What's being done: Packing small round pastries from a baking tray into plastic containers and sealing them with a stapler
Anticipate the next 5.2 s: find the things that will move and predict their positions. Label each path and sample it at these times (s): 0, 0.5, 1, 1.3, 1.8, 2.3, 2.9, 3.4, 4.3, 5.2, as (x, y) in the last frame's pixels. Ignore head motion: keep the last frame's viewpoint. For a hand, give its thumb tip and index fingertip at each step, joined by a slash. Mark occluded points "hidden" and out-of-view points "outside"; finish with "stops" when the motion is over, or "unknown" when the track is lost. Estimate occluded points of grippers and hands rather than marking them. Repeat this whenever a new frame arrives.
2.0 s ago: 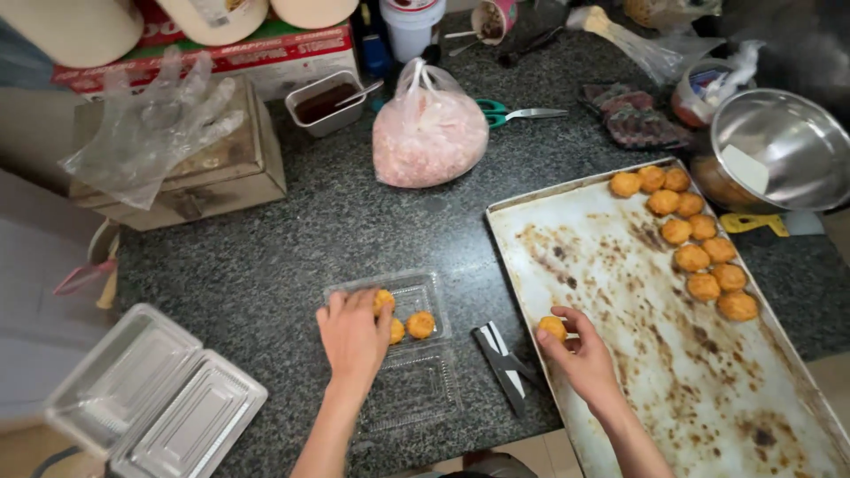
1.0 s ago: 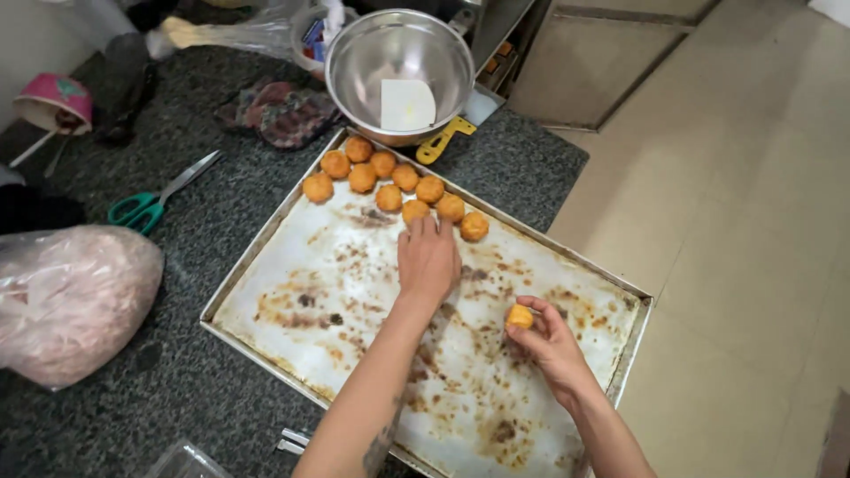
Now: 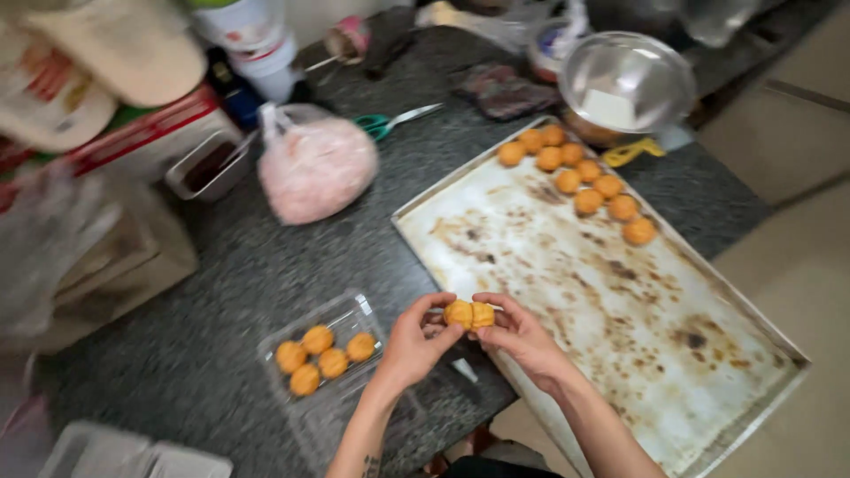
clear plastic clamshell container: (339, 385) (339, 385) (339, 385) (339, 385) (339, 385) (341, 388) (318, 450) (337, 431) (372, 443) (372, 445)
black stapler: (464, 369) (464, 369) (464, 369) (464, 369) (447, 359) (432, 349) (481, 414) (496, 468) outside outside
small round golden pastry: (482, 315) (424, 323) (370, 302) (368, 310) (367, 314) (367, 314) (367, 314) (367, 314) hidden hidden
small round golden pastry: (460, 315) (396, 331) (340, 313) (346, 322) (347, 325) (347, 325) (347, 325) (347, 325) hidden hidden
left hand: (462, 327)/(454, 298) (394, 348)/(385, 317) (332, 336)/(313, 294) (338, 345)/(326, 309) (336, 374)/(337, 366) (393, 463)/(392, 457) outside/(215, 453) (341, 415)/(329, 383) (382, 448)/(384, 402) (381, 449)/(383, 402)
right hand: (476, 333)/(474, 298) (413, 348)/(406, 312) (364, 321)/(354, 286) (367, 326)/(355, 311) (396, 327)/(394, 303) (442, 371)/(457, 347) (498, 375)/(464, 397) (513, 431)/(477, 457) (434, 472)/outside (421, 468)/outside

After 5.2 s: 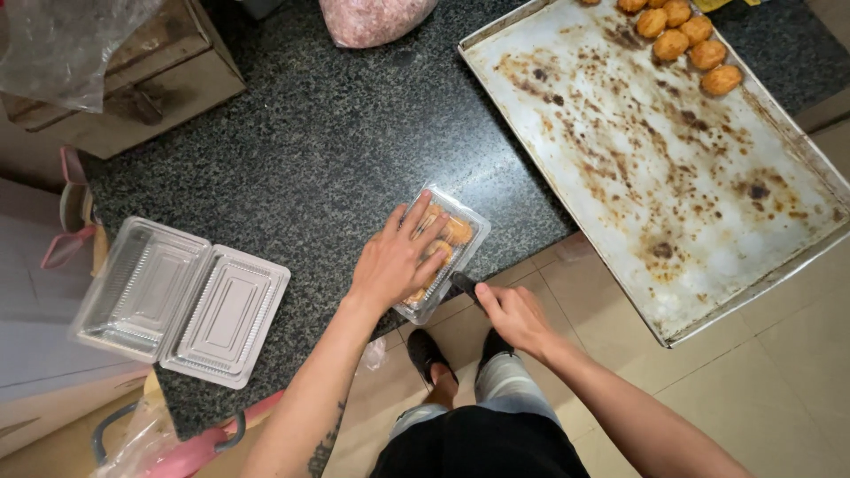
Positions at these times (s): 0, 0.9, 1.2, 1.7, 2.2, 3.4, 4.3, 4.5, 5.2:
clear plastic clamshell container: (436, 254) (432, 228) (434, 230) (433, 229) (431, 227) (381, 278) stops
black stapler: (467, 287) (507, 303) (485, 308) (472, 306) (463, 300) (486, 303) (452, 300) (452, 303) (464, 208)
small round golden pastry: hidden (463, 245) (464, 246) (466, 246) (463, 245) (342, 274) (340, 266) (337, 267) (335, 272)
small round golden pastry: hidden (448, 238) (452, 236) (452, 234) (450, 234) (358, 277) stops
left hand: (445, 256)/(446, 218) (444, 290)/(440, 292) (444, 290)/(445, 294) (443, 293)/(445, 297) (442, 292)/(444, 295) (449, 256)/(444, 261) (450, 272)/(445, 274) (447, 269)/(446, 269) (342, 312)/(339, 310)
right hand: (479, 282)/(491, 321) (516, 288)/(512, 333) (495, 301)/(498, 335) (483, 304)/(487, 338) (476, 301)/(485, 341) (495, 293)/(503, 332) (462, 297)/(486, 332) (462, 298)/(477, 329) (463, 218)/(480, 189)

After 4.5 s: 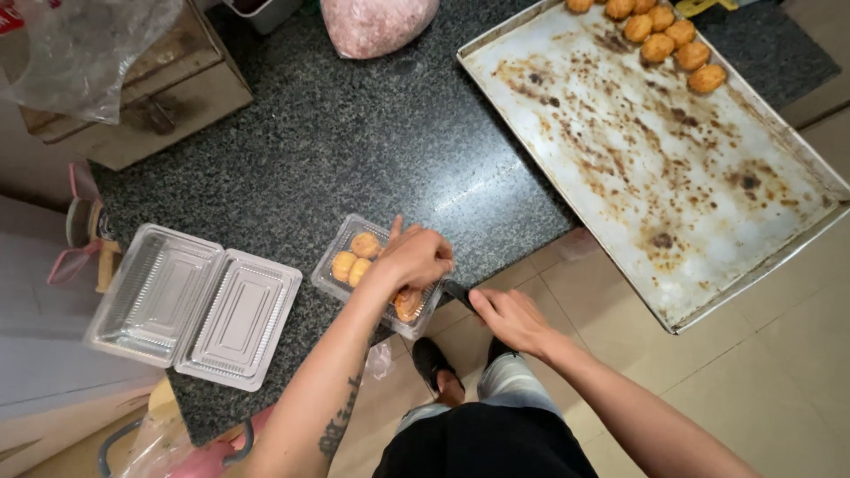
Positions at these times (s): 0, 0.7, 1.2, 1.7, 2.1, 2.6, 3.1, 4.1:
clear plastic clamshell container: (380, 275) (386, 276) (388, 293) outside outside hidden hidden hidden
black stapler: (460, 293) (468, 201) (486, 193) stops
small round golden pastry: (344, 266) (342, 270) (342, 287) outside outside outside hidden hidden
small round golden pastry: (360, 272) (361, 274) (362, 292) outside outside outside hidden hidden
left hand: (453, 262)/(451, 263) (351, 309)/(347, 308) (380, 321)/(378, 333) outside unknown
right hand: (468, 288)/(484, 320) (465, 213)/(481, 185) (414, 273)/(415, 261) outside outside unknown

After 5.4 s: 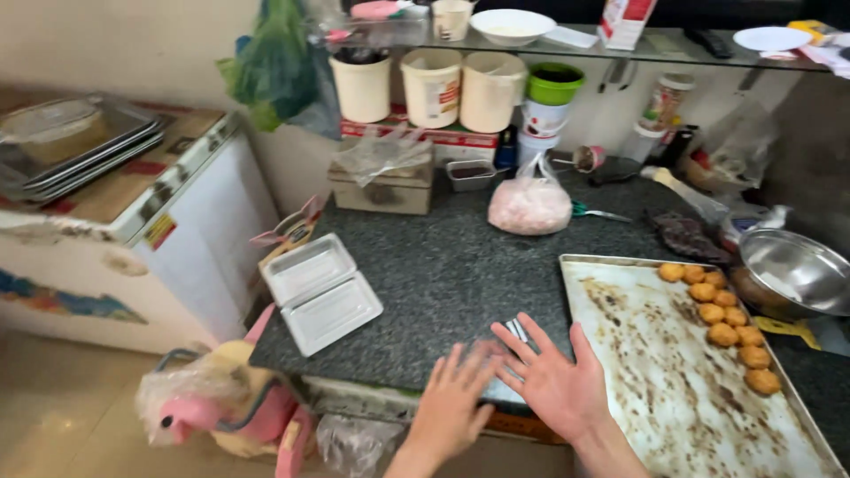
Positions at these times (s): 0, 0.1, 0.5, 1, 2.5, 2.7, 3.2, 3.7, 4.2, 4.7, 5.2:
clear plastic clamshell container: (320, 292) (320, 292) (320, 292) (322, 286) (471, 268) (490, 295) stops
black stapler: (515, 335) (515, 335) (515, 335) (515, 335) (509, 325) (537, 337) (539, 354) stops
small round golden pastry: (762, 381) (762, 381) (762, 381) (762, 381) (762, 381) (762, 381) (762, 381) (742, 391) (684, 367) (529, 280) (475, 284)
left hand: (486, 408)/(494, 360) (473, 386)/(469, 351) (378, 337)/(369, 322) (354, 331)/(347, 335) (459, 291)/(472, 288) (467, 333)/(482, 332) (533, 329)/(535, 321) (699, 340)/(710, 319) (649, 307)/(659, 292) (445, 271)/(451, 278) (452, 283)/(458, 282)
right hand: (573, 322)/(519, 318) (584, 316)/(533, 308) (501, 271)/(475, 275) (426, 277)/(408, 287) (504, 345)/(521, 324) (527, 352)/(551, 340) (712, 372)/(749, 383) (734, 386)/(755, 399) (683, 362)/(692, 368) (529, 282)/(534, 276) (480, 286)/(486, 284)

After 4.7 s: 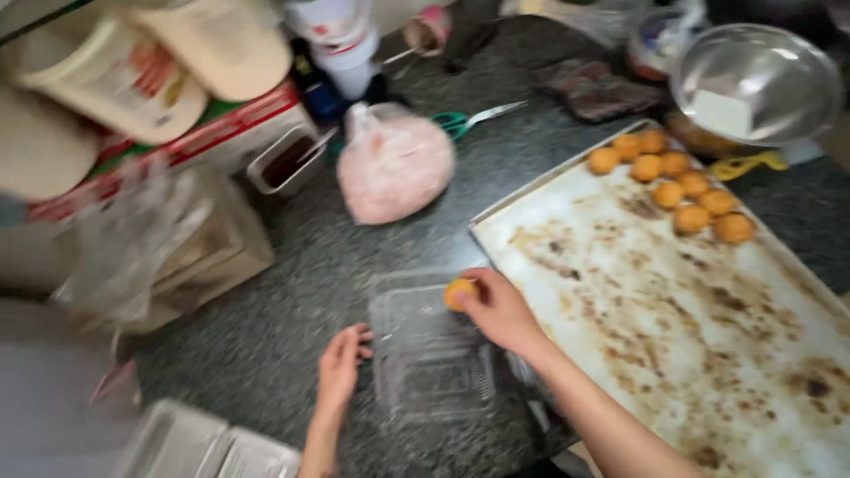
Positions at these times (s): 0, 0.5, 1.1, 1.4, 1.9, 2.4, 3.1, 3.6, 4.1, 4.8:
small round golden pastry: (460, 293) (397, 327) stops
small round golden pastry: (691, 219) (691, 219) (691, 219) (681, 220) (595, 231) (419, 326) stops
small round golden pastry: (734, 228) (734, 228) (734, 228) (734, 228) (734, 228) (734, 228) (734, 228) (712, 233) (487, 291) (452, 322)
left hand: (351, 329)/(365, 323) (370, 342)/(376, 328) (363, 330)/(366, 322) (356, 326)/(360, 320) (366, 329)/(365, 320) (373, 335)/(371, 325) (352, 332)/(354, 320) (348, 329)/(351, 322) (364, 332)/(364, 324) (354, 328)/(350, 321)
right hand: (461, 296)/(461, 276) (405, 325)/(409, 306) (605, 239)/(613, 222) (664, 229)/(701, 205) (580, 236)/(603, 215) (411, 340)/(414, 309) (644, 239)/(672, 232) (696, 234)/(728, 225) (482, 305)/(484, 275) (540, 254)/(549, 238)

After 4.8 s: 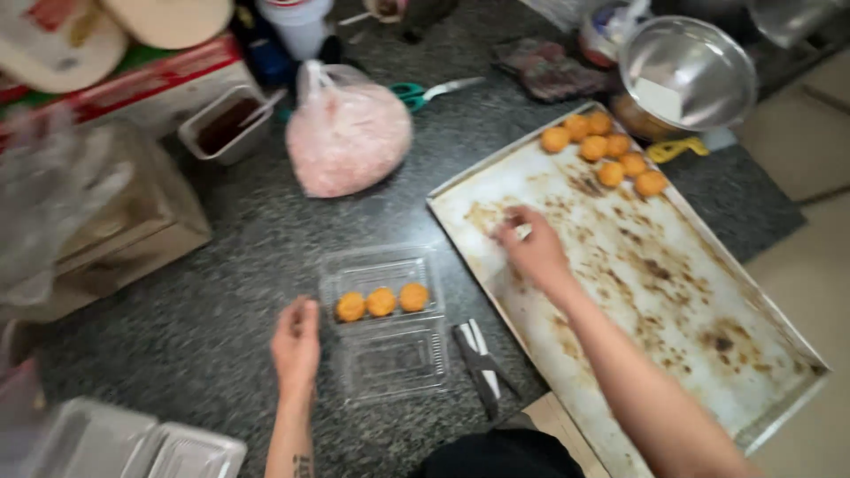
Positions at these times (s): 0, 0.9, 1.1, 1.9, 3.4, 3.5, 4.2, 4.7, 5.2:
small round golden pastry: (610, 174) (562, 181) (470, 197) (346, 271) (346, 271) (346, 271) (346, 271) (346, 271) hidden
small round golden pastry: (649, 183) (649, 183) (649, 183) (649, 183) (404, 248) (382, 261) (370, 267) stops
left hand: (311, 306)/(306, 299) (316, 295)/(311, 288) (322, 294)/(315, 289) (335, 298)/(327, 291) (334, 302)/(326, 292) (335, 304)/(327, 293) (311, 299)/(302, 280) (550, 205)/(546, 187) (578, 157)/(609, 139)
right hand: (500, 227)/(508, 212) (552, 181)/(568, 172) (463, 203)/(477, 191) (388, 258)/(402, 239) (395, 254)/(410, 232) (371, 268)/(389, 246) (446, 240)/(457, 225) (618, 183)/(636, 146) (619, 191)/(626, 165)

